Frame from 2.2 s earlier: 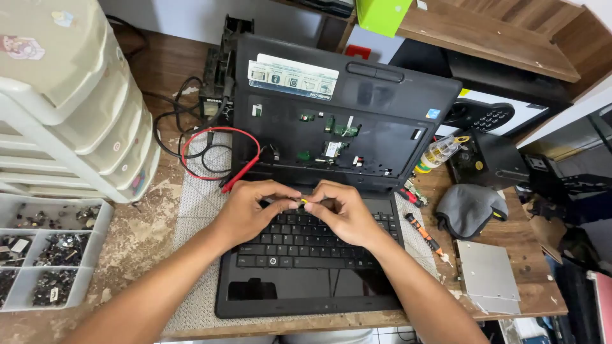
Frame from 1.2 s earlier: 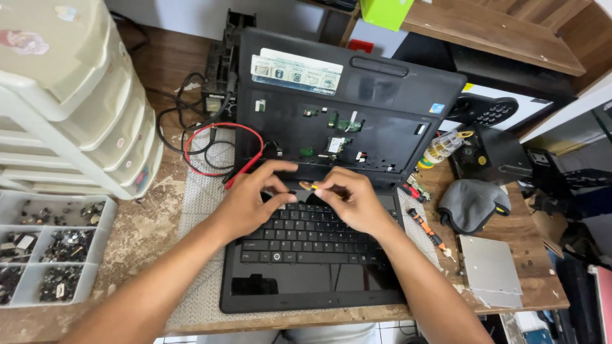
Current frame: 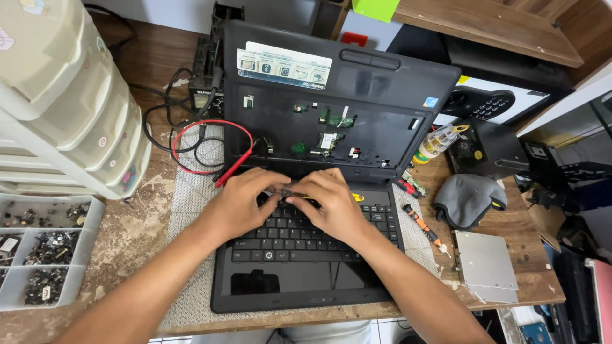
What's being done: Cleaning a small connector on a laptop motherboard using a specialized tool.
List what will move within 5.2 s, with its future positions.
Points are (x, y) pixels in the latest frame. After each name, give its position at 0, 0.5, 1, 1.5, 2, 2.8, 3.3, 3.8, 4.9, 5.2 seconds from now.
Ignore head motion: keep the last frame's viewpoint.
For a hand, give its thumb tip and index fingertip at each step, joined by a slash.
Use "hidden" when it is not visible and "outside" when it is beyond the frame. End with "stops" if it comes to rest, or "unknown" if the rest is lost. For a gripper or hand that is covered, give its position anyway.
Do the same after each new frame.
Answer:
small dark plastic part: (282, 193) (285, 193) (267, 197) (269, 199) (269, 203) (267, 202) (267, 203) hidden hidden hidden
left hand: (278, 196)/(289, 184) (281, 200)/(292, 183) (262, 199)/(274, 188) (262, 198)/(272, 185) (259, 205)/(266, 194) (258, 206)/(262, 198) (262, 205)/(263, 200) (269, 205)/(265, 202) (260, 212)/(252, 211) (255, 214)/(251, 217)
right hand: (291, 196)/(289, 192) (291, 194)/(286, 191) (286, 203)/(273, 205) (283, 201)/(278, 203) (286, 212)/(278, 213) (287, 211)/(276, 212) (293, 214)/(277, 216) (295, 214)/(284, 214) stops

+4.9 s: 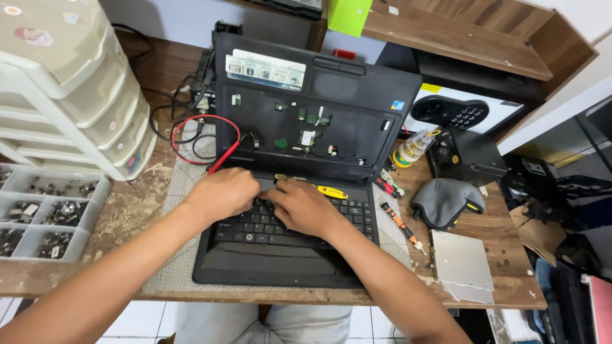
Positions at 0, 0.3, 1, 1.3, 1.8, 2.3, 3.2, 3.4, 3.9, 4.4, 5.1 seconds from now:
yellow-handled cleaning tool: (321, 189) (321, 189) (309, 185) (297, 183) (276, 191) (267, 191) (277, 188) (276, 190) (277, 188) (294, 173) (288, 178)
left hand: (247, 201)/(240, 199) (242, 202)/(238, 204) (247, 187)/(248, 184) (244, 174)/(255, 173) (244, 158)/(256, 159) (248, 159)/(260, 157) (251, 157)/(263, 158) (252, 158)/(264, 158) (253, 159)/(265, 158) (257, 162)/(264, 155) (266, 167)/(268, 154)
right hand: (278, 204)/(267, 199) (277, 204)/(269, 200) (285, 189)/(285, 184) (290, 187)/(291, 181) (277, 189)/(273, 191) (265, 191)/(263, 195) (269, 191)/(273, 192) (267, 194)/(272, 197) (269, 189)/(274, 192) (287, 168)/(290, 173) (281, 172)/(284, 176)

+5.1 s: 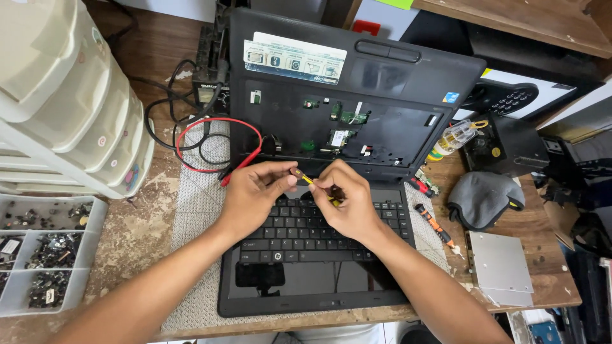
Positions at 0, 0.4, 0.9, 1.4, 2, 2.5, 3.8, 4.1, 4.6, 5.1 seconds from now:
left hand: (296, 178)/(296, 162) (295, 180)/(297, 164) (301, 189)/(303, 172) (299, 182)/(301, 167) (302, 191)/(304, 172) (299, 188)/(300, 169) (290, 188)/(284, 169) (298, 186)/(303, 168) (294, 178)/(300, 168) (297, 183)/(304, 171)

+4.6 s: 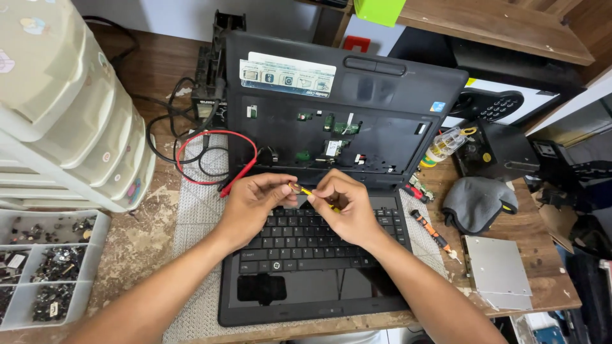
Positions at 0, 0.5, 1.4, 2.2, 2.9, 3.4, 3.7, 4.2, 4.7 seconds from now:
yellow-handled cleaning tool: (318, 199) (319, 198) (316, 195) (318, 201) (316, 193) (325, 190) (327, 183) (319, 198) (320, 199)
left hand: (290, 187)/(296, 177) (294, 191)/(300, 180) (288, 198)/(292, 172) (298, 200)/(298, 183) (289, 201)/(291, 174) (292, 202)/(282, 178) (291, 201)/(280, 178) (296, 198)/(296, 180) (303, 202)/(304, 187)
right hand: (311, 194)/(315, 200) (310, 192)/(315, 199) (314, 196)/(319, 208) (308, 195)/(316, 204) (313, 194)/(316, 206) (323, 190)/(328, 203) (326, 180)/(328, 194) (311, 193)/(318, 204) (314, 194)/(317, 205)

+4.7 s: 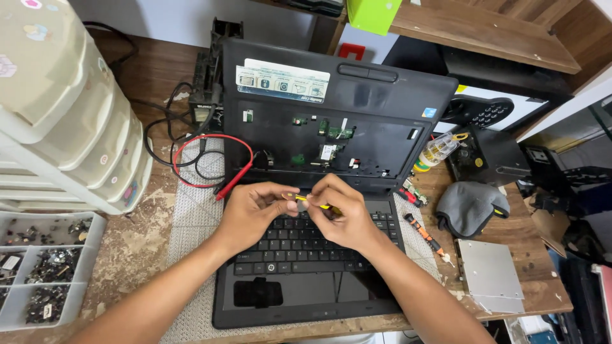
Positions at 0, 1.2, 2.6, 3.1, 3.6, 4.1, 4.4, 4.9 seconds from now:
yellow-handled cleaning tool: (315, 203) (322, 187) (315, 200) (317, 199) (314, 197) (315, 191) (318, 190) (315, 198)
left hand: (298, 205)/(299, 190) (287, 209)/(278, 185) (283, 195)/(289, 184) (293, 196)/(294, 182) (286, 205)/(285, 173) (290, 212)/(282, 171) (287, 207)/(282, 170) (291, 203)/(294, 183)
right hand: (309, 197)/(312, 208) (319, 185)/(323, 198) (309, 197)/(314, 207) (308, 194)/(313, 204) (313, 197)/(315, 210) (315, 193)/(317, 205) (319, 189)/(322, 204) (309, 195)/(312, 209)

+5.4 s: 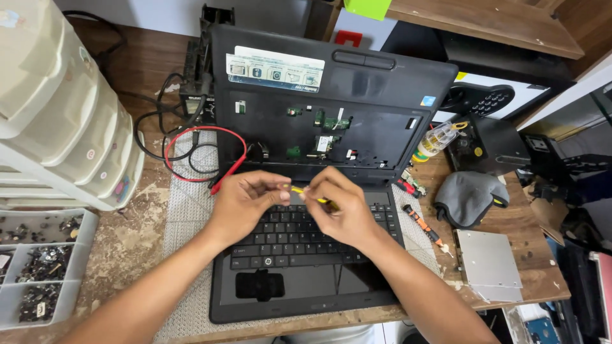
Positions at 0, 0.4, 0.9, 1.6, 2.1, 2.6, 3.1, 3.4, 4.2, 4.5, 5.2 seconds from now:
small dark plastic part: (286, 190) (283, 193) (287, 194) (289, 200) (285, 200) (289, 208) (285, 201) (284, 196) (286, 196) stops
left hand: (291, 196)/(290, 179) (288, 198)/(286, 182) (292, 199)/(289, 184) (292, 208)/(290, 193) (285, 207)/(284, 177) (294, 213)/(274, 197) (287, 204)/(265, 187) (282, 200)/(266, 181) (290, 205)/(284, 184) (293, 208)/(288, 188) (294, 202)/(294, 189)
right hand: (305, 190)/(308, 202) (307, 192)/(311, 204) (309, 192)/(313, 204) (309, 196)/(312, 213) (312, 196)/(318, 213) (306, 195)/(309, 210) (308, 198)/(315, 211) (318, 190)/(321, 204) (315, 195)/(317, 207) (305, 197)/(309, 207) (302, 194)/(304, 205)

